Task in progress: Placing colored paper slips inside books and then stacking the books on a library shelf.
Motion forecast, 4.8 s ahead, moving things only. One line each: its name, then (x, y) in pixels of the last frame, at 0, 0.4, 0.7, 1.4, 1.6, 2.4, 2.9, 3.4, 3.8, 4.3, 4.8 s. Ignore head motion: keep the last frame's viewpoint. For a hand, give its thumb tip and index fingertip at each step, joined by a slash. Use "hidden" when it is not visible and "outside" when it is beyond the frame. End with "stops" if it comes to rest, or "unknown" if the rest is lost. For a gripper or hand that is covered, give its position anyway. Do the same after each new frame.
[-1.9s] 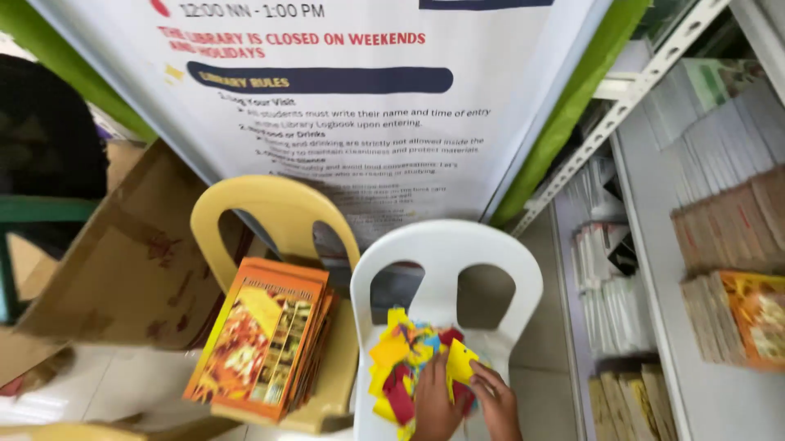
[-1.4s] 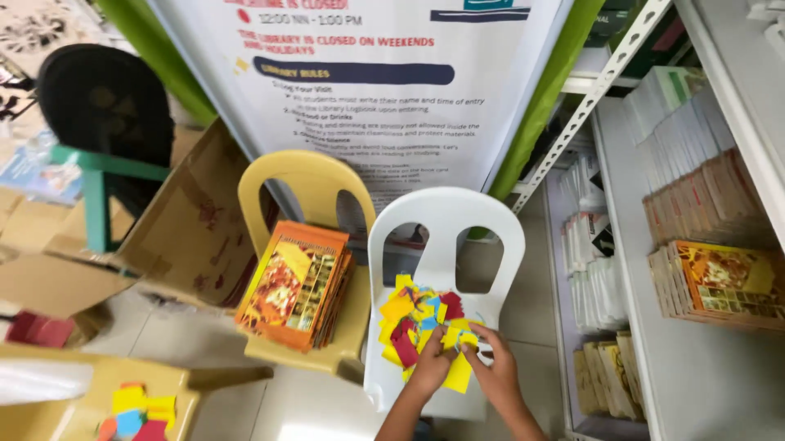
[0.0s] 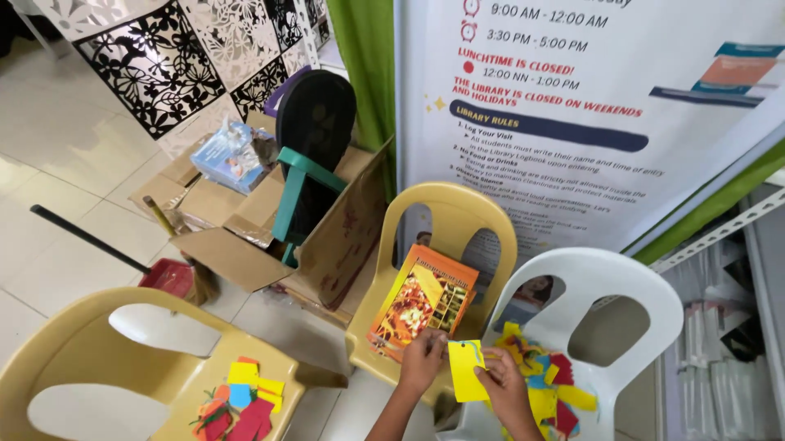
orange Entrepreneurship book: (421, 307) (421, 307) (429, 300) (413, 276) (406, 271) (418, 288) (420, 292) (425, 309) (477, 305) (710, 418) outside
yellow paper slip: (467, 370) (505, 325) (517, 316) (431, 268) (421, 264) (423, 240) (426, 240) (471, 246) (518, 253) (782, 370) outside
left hand: (444, 336)/(446, 337) (446, 339)/(430, 316) (448, 343)/(432, 312) (365, 281)/(362, 273) (368, 284)/(367, 278) (402, 310)/(387, 285) (406, 310)/(388, 285) (407, 312)/(392, 292) (433, 311)/(448, 282) (639, 389)/(665, 375) outside
right hand: (477, 367)/(483, 349) (513, 338)/(512, 325) (524, 327)/(525, 312) (436, 283)/(440, 268) (425, 279)/(430, 264) (410, 316)/(426, 287) (408, 317)/(430, 290) (423, 343)/(435, 334) (479, 355)/(496, 351) outside outside

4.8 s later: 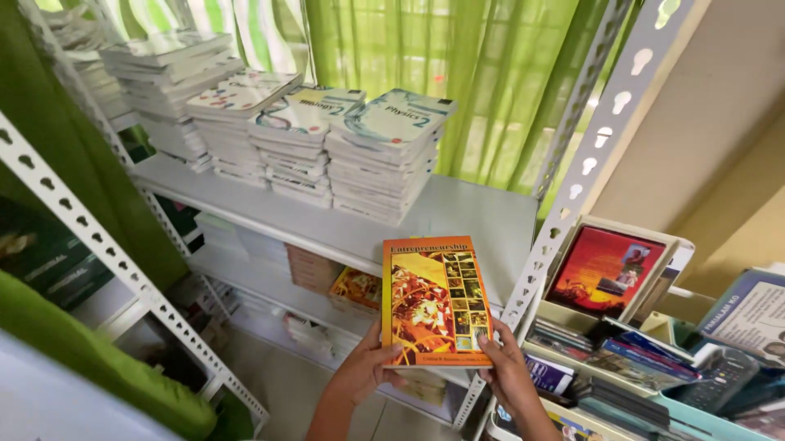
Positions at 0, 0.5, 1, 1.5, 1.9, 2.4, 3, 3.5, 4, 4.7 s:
orange Entrepreneurship book: (435, 301) (453, 264) (462, 244) (462, 261) (467, 261) (460, 267) (459, 263) (458, 263) (452, 256) (452, 256)
yellow paper slip: (395, 277) (470, 227) (477, 203) (477, 216) (481, 215) hidden hidden hidden (446, 204) (441, 214)
left hand: (397, 351)/(388, 311) (406, 296)/(408, 284) (424, 291)/(420, 280) (432, 271)/(418, 255) (441, 261)/(416, 240) (444, 280)/(416, 251) (442, 280)/(413, 249) (440, 279)/(412, 248) (434, 277)/(408, 248) (355, 407)/(341, 374)
right hand: (481, 339)/(480, 321) (481, 293)/(488, 289) (467, 304)/(478, 297) (452, 253)/(464, 240) (475, 223)/(488, 220) (472, 221)/(475, 221) (455, 210)/(456, 211) (458, 212)/(458, 211) (432, 240)/(445, 228) (407, 281)/(411, 262)

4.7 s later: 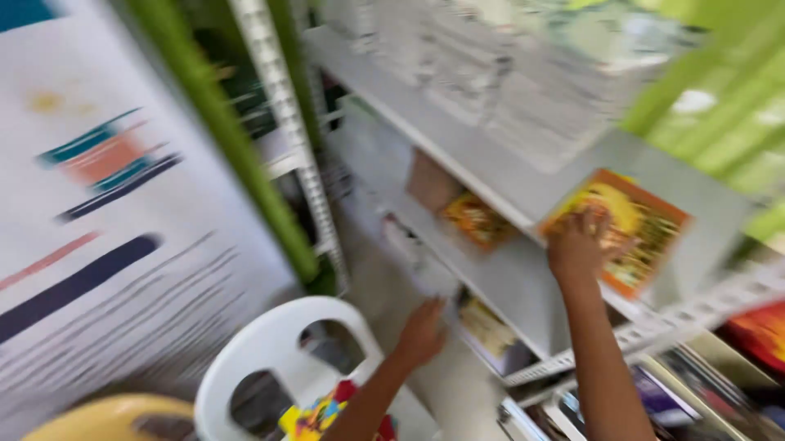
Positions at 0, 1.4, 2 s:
yellow paper slip: hidden (382, 416) outside
left hand: (444, 331)/(442, 298) (327, 435)/(322, 425) outside
right hand: (546, 239)/(559, 222) (376, 439)/(373, 429) (334, 439)/(331, 430)

